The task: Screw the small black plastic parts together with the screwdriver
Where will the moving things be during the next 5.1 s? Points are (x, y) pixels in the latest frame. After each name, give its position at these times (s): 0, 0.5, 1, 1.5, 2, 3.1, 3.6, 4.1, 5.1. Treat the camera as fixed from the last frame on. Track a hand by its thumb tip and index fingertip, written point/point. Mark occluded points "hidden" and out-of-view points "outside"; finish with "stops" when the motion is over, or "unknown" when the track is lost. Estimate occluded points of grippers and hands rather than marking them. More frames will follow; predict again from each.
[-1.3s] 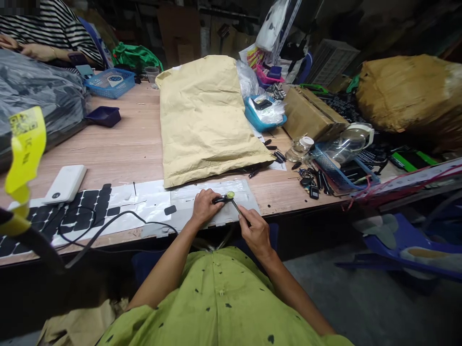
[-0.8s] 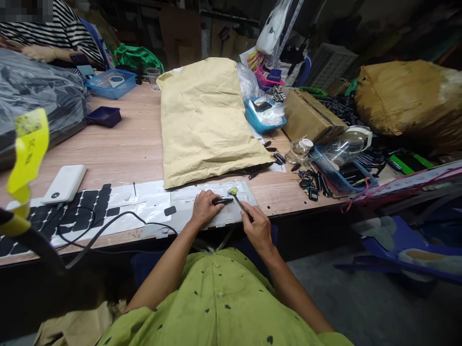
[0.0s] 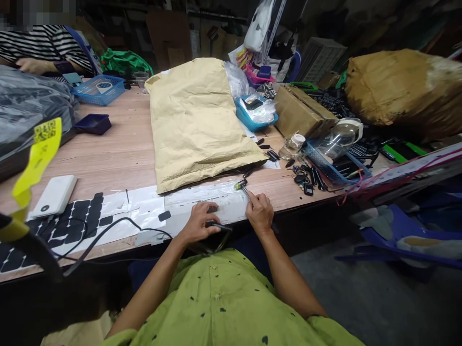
small hammer-like tool with yellow-green head: (244, 190) (244, 191) (240, 190) (238, 190) (238, 189) (245, 192) (239, 200) (238, 203) (231, 208)
small black plastic part: hidden hidden hidden hidden (214, 186) (212, 199) stops
left hand: (220, 229)/(219, 225) (218, 227)/(218, 223) (220, 174)/(223, 170) (226, 172)/(232, 172) (220, 187)/(222, 180) (211, 201)/(212, 198) (213, 204)/(214, 198) (212, 203)/(214, 200) (216, 203)/(217, 201)
right hand: (252, 201)/(246, 192) (250, 202)/(245, 192) (249, 202)/(242, 191) (246, 202)/(240, 191) (247, 201)/(241, 190) (252, 200)/(248, 195) (243, 210)/(238, 206) (240, 213)/(236, 210) (236, 217)/(227, 208)

